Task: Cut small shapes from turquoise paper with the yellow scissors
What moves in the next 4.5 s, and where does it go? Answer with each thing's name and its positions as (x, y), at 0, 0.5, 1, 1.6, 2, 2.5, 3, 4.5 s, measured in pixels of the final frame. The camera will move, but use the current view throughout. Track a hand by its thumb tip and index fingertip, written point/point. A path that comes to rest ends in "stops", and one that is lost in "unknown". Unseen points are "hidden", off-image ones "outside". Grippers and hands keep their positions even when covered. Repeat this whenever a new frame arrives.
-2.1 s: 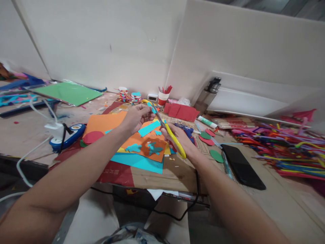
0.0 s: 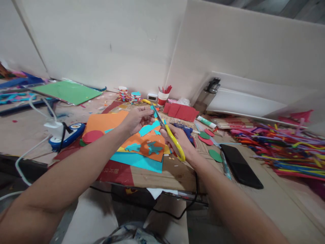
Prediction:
yellow-handled scissors: (168, 131) (174, 125) (169, 130) (168, 131) (168, 131) (169, 132) (169, 132) (180, 121)
left hand: (155, 112)/(153, 113) (158, 114)/(155, 117) (154, 110)/(152, 113) (151, 108)/(149, 110) (153, 110)/(150, 111) (149, 108)/(148, 109) (149, 109)/(148, 110) (164, 121)/(159, 125)
right hand: (159, 132)/(164, 137) (165, 123)/(166, 122) (161, 129)/(164, 134) (159, 131)/(164, 136) (159, 131)/(163, 136) (160, 131)/(166, 136) (159, 132)/(164, 137) (168, 122)/(173, 118)

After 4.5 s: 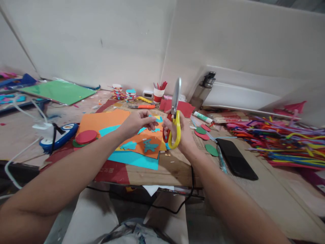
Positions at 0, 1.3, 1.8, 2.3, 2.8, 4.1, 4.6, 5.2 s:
yellow-handled scissors: (174, 117) (165, 128) (167, 134) (167, 134) (167, 135) (166, 137) stops
small turquoise paper piece: hidden (146, 106) (149, 118) (146, 116) hidden hidden hidden hidden
long turquoise paper strip with a notched edge: (111, 130) (111, 130) (111, 130) (111, 130) (111, 130) (117, 114) (123, 102) (124, 107)
left hand: (158, 118)/(153, 122) (145, 106)/(141, 109) (149, 119)/(147, 123) (144, 113)/(143, 120) (150, 143)/(149, 142) (123, 114)/(120, 113) (129, 103)/(130, 102) (130, 105)/(130, 105)
right hand: (162, 118)/(167, 114) (155, 129)/(161, 134) (161, 130)/(163, 132) (169, 133)/(172, 133) (168, 135)/(171, 135) (168, 139)/(170, 136) (167, 143)/(170, 137) (165, 138)/(170, 139)

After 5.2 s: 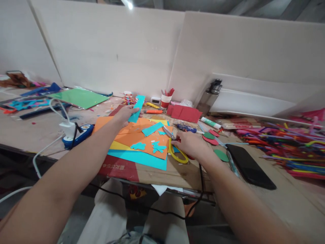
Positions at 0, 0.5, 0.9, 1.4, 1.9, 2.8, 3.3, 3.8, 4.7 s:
long turquoise paper strip with a notched edge: (137, 109) (137, 114) (136, 116) (136, 119) (140, 122) stops
rectangular turquoise paper strip: (152, 129) (152, 129) (152, 129) (152, 129) (152, 128) (150, 114) (147, 107) (150, 108) (143, 105)
left hand: (140, 109)/(140, 109) (141, 115)/(138, 113) (138, 115)/(136, 115) (137, 118)/(136, 118) (135, 114)/(134, 113) (140, 116)/(142, 115) (152, 115)/(147, 119) (153, 118)/(148, 121) (148, 113)/(143, 117)
right hand: (173, 141)/(178, 142) (173, 140)/(177, 140) (161, 138)/(161, 139) (159, 128)/(156, 124) (157, 126)/(154, 125) (156, 114)/(156, 112) (152, 110)/(155, 112) (155, 118)/(157, 120) (171, 130)/(174, 133)

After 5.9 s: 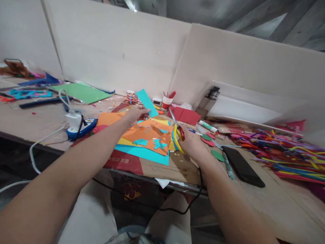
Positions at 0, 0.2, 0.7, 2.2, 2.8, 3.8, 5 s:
yellow-handled scissors: (177, 129) (173, 137) (181, 140) stops
rectangular turquoise paper strip: (147, 103) (148, 103) (150, 105) (164, 109) (164, 111) (165, 112) (168, 109)
left hand: (152, 110)/(147, 111) (154, 110)/(149, 111) (157, 111)/(155, 111) (161, 111)/(157, 110) (163, 110)/(157, 111) (165, 110)/(154, 111) (161, 106)/(159, 104)
right hand: (181, 139)/(179, 126) (182, 143)/(176, 134) (163, 121)/(164, 106) (173, 113)/(175, 113) (176, 111)/(180, 115) (178, 111)/(183, 115) (181, 110)/(184, 109)

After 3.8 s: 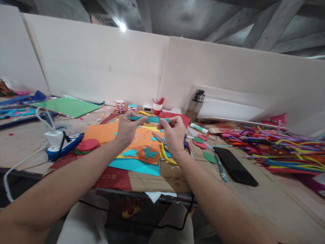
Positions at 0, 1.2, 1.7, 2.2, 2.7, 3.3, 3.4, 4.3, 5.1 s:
rectangular turquoise paper strip: (150, 120) (153, 117) (152, 117) (145, 117) (144, 118) (143, 118) (143, 117) (145, 116) (145, 122)
left hand: (149, 118)/(139, 120) (145, 115)/(144, 113) (145, 114)/(145, 112) (140, 110)/(137, 111) (146, 117)/(142, 118) (146, 116)/(146, 119) (151, 119)/(150, 121) (151, 116)/(148, 120) (144, 113)/(139, 117)
right hand: (162, 118)/(168, 122) (165, 117)/(169, 115) (164, 118)/(168, 115) (156, 123)/(159, 118) (152, 126)/(153, 126) (151, 127)/(152, 127) (150, 127)/(151, 127) (152, 127)/(155, 127) (149, 129)/(148, 137)

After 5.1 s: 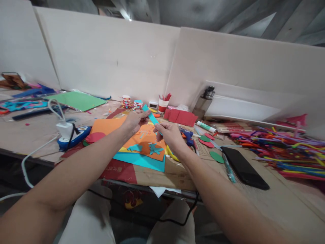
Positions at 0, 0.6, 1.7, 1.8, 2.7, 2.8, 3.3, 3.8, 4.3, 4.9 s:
yellow-handled scissors: (170, 151) (170, 151) (170, 151) (170, 151) (170, 151) (170, 151) (170, 151) (170, 151) (172, 141) (178, 125)
rectangular turquoise paper strip: (152, 117) (153, 113) (146, 112) (146, 113) (162, 131) (161, 125) (154, 110) (150, 109) (147, 109) (146, 106)
left hand: (151, 109)/(146, 113) (160, 119)/(154, 123) (158, 119)/(154, 120) (157, 117)/(155, 118) (161, 139)/(155, 137) (161, 133)/(154, 132) (160, 120)/(154, 123) (156, 117)/(152, 119) (153, 115)/(148, 117) (151, 112)/(147, 114)
right hand: (155, 125)/(154, 133) (153, 125)/(154, 133) (161, 123)/(158, 125) (164, 119)/(162, 118) (169, 115)/(172, 111) (170, 113)/(171, 112) (155, 127)/(158, 133) (166, 123)/(166, 131) (179, 153)/(176, 146) (169, 131)/(169, 124)

